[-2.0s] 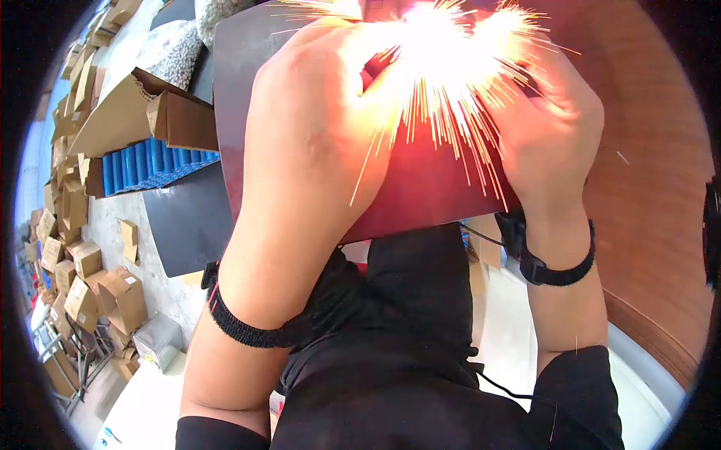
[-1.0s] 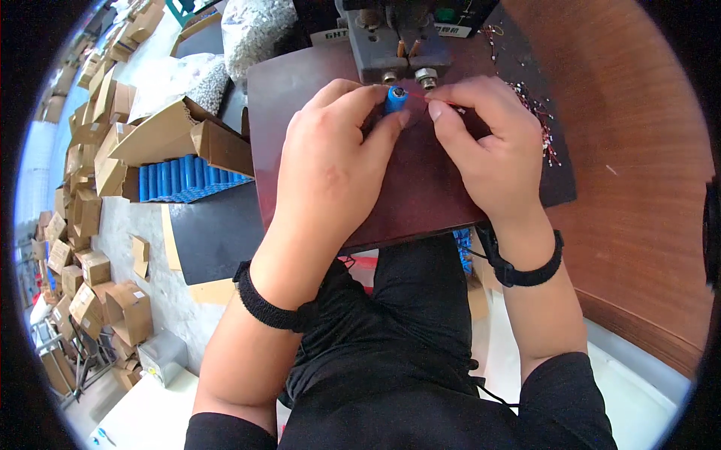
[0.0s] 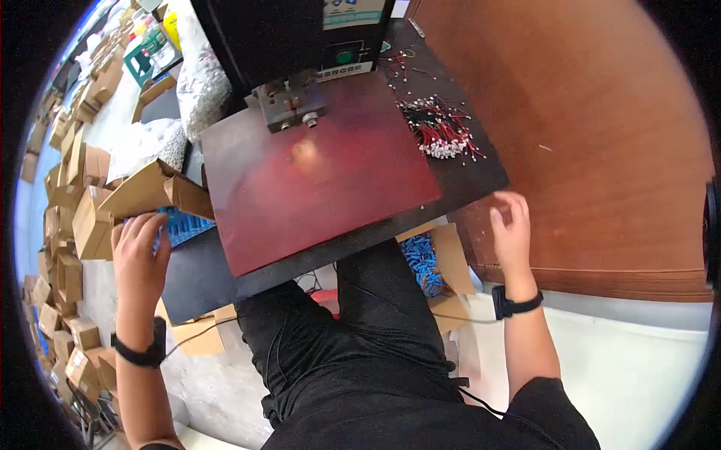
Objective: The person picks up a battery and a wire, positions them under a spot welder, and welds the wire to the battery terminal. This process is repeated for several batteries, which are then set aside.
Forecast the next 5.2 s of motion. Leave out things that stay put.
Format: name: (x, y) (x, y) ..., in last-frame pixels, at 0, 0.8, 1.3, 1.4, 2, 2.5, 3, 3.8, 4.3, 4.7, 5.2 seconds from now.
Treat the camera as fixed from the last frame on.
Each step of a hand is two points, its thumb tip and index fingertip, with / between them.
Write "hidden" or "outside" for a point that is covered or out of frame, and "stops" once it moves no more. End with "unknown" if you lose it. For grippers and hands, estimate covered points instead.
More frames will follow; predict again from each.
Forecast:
blue cylindrical battery: hidden (306, 168) (303, 152) (306, 153) (311, 140) (308, 133) (309, 133) (310, 141) (309, 134) (309, 133) (319, 132)
red and black wire lead: hidden (460, 117) (395, 156) (396, 156) (393, 137) (390, 133) (389, 132) (340, 137) (337, 134) (340, 132) (345, 127)
left hand: (163, 235)/(161, 219) (306, 182)/(298, 161) (305, 167)/(295, 147) (304, 167)/(293, 145) (310, 157)/(299, 144) (310, 151)/(296, 137) (309, 152)/(298, 136) (315, 153)/(306, 135) (313, 149)/(303, 145) (314, 147)/(304, 143) (322, 149)/(305, 135)
right hand: (491, 210)/(495, 195) (475, 127)/(476, 124) (417, 168)/(420, 161) (418, 167)/(420, 160) (414, 151)/(416, 141) (410, 144)/(411, 138) (408, 146)/(409, 138) (365, 141)/(366, 135) (354, 135)/(356, 130) stops

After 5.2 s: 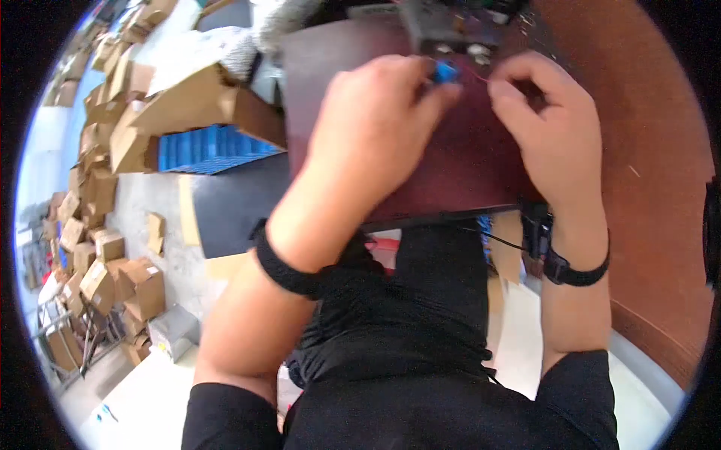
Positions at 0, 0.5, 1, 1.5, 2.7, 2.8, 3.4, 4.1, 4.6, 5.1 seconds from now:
blue cylindrical battery: (445, 73) (561, 240) hidden hidden hidden hidden hidden hidden hidden hidden
blue cylindrical battery: hidden hidden hidden (404, 123) (425, 110) (424, 111) (436, 88) (429, 73) stops
red and black wire lead: hidden hidden hidden hidden (593, 101) (595, 101) (543, 96) (534, 80) (527, 78) (528, 80)
left hand: (447, 95)/(424, 72) (247, 154)/(246, 135) (205, 165)/(207, 140) (378, 144)/(374, 118) (423, 129)/(417, 98) (422, 128)/(416, 98) (428, 107)/(418, 77) (424, 96)/(406, 81) (418, 86)/(413, 65) (432, 100)/(412, 79)
right hand: (495, 89)/(498, 87) (586, 241)/(587, 244) (574, 179)/(577, 168) (562, 122)/(566, 124) (607, 111)/(607, 101) (612, 113)/(611, 102) (576, 113)/(570, 101) (558, 88)/(554, 83) (550, 87)/(547, 80) (550, 89)/(544, 82)

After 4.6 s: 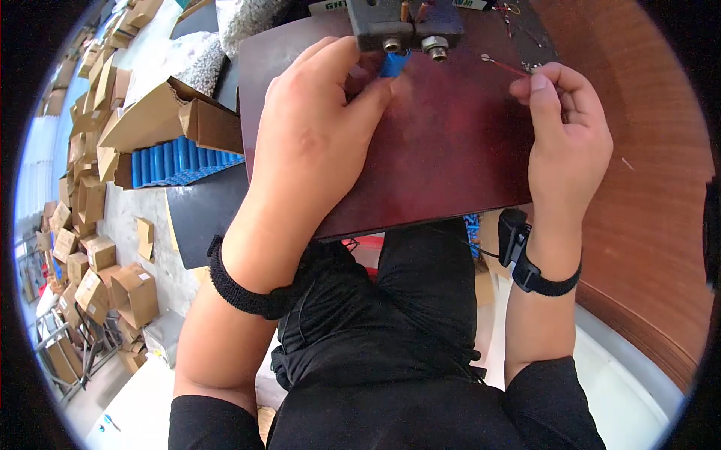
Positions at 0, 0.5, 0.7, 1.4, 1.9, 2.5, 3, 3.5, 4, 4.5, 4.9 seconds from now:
blue cylindrical battery: (393, 65) (395, 71) (391, 87) (402, 64) (401, 62) (400, 61) (403, 60) (421, 72) (557, 246) hidden hidden
red and black wire lead: (508, 66) (509, 69) (496, 76) (451, 61) (445, 59) (444, 61) (445, 63) (453, 67) hidden hidden hidden
left hand: (383, 81)/(377, 59) (397, 96)/(376, 74) (394, 112)/(377, 82) (402, 86)/(389, 66) (400, 82)/(388, 66) (402, 78)/(405, 53) (404, 73)/(407, 58) (424, 103)/(398, 77) (191, 173)/(192, 150) (150, 167)/(161, 143) (287, 175)/(319, 134)
right hand: (534, 77)/(531, 68) (534, 78)/(527, 70) (531, 85)/(526, 73) (484, 57)/(476, 51) (475, 55)/(466, 50) (477, 58)/(474, 62) (480, 59)/(474, 65) (484, 62)/(471, 63) (582, 248)/(577, 250) (577, 188)/(581, 177) (542, 111)/(546, 108)

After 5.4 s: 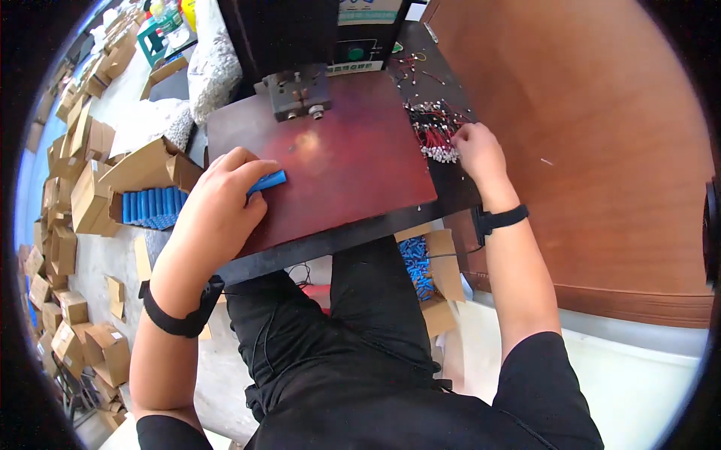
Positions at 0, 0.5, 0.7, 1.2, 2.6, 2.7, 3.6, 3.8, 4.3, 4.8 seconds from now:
blue cylindrical battery: (267, 182) (266, 178) (268, 176) (294, 166) (309, 126) (310, 126) (304, 127) (318, 122) (306, 155) (314, 128)
red and black wire lead: hidden (459, 134) (468, 126) (483, 134) (392, 135) (393, 135) (394, 138) (398, 136) (380, 136) (351, 115)
left hand: (252, 195)/(271, 168) (254, 193)/(270, 165) (257, 188)/(272, 163) (293, 180)/(289, 151) (308, 143)/(299, 125) (309, 143)/(300, 126) (318, 143)/(313, 131) (319, 134)/(308, 124) (312, 163)/(309, 143) (318, 143)/(310, 131)
right hand: (454, 141)/(460, 141) (467, 140)/(473, 140) (480, 131)/(486, 131) (499, 132)/(497, 130) (421, 143)/(424, 136) (420, 143)/(424, 136) (420, 145)/(424, 135) (424, 143)/(426, 135) (409, 138)/(409, 133) (374, 96)/(367, 108)

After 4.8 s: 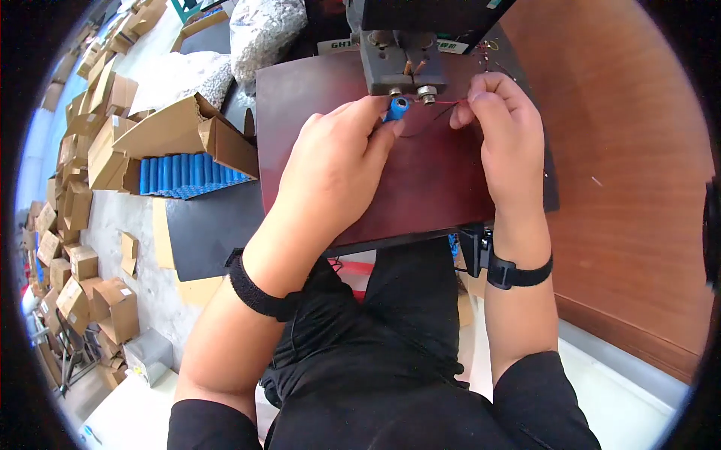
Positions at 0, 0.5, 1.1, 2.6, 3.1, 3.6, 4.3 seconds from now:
blue cylindrical battery: (395, 110) (392, 109) (391, 108) (426, 157) (412, 156) (393, 136) (405, 136)
left hand: (399, 129)/(388, 112) (391, 126)/(381, 118) (391, 124)/(381, 116) (427, 168)/(415, 146) (418, 167)/(410, 141) (405, 147)/(393, 129) (407, 153)/(394, 136)
right hand: (476, 90)/(462, 101) (461, 83)/(446, 95) (459, 88)/(446, 98) (473, 125)/(464, 126) (455, 123)/(448, 131) (430, 102)/(429, 108) (437, 107)/(434, 115)

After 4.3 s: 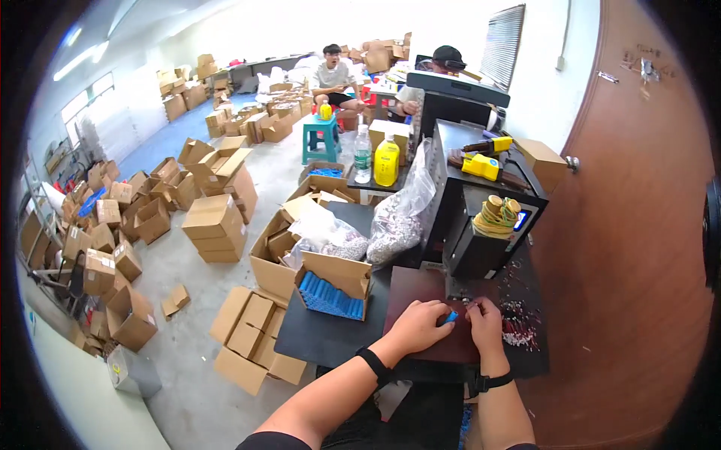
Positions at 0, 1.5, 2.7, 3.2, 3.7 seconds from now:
blue cylindrical battery: (451, 317) (455, 324) stops
right hand: (470, 305)/(467, 310) (481, 307)/(476, 316) (489, 313)/(485, 320) stops

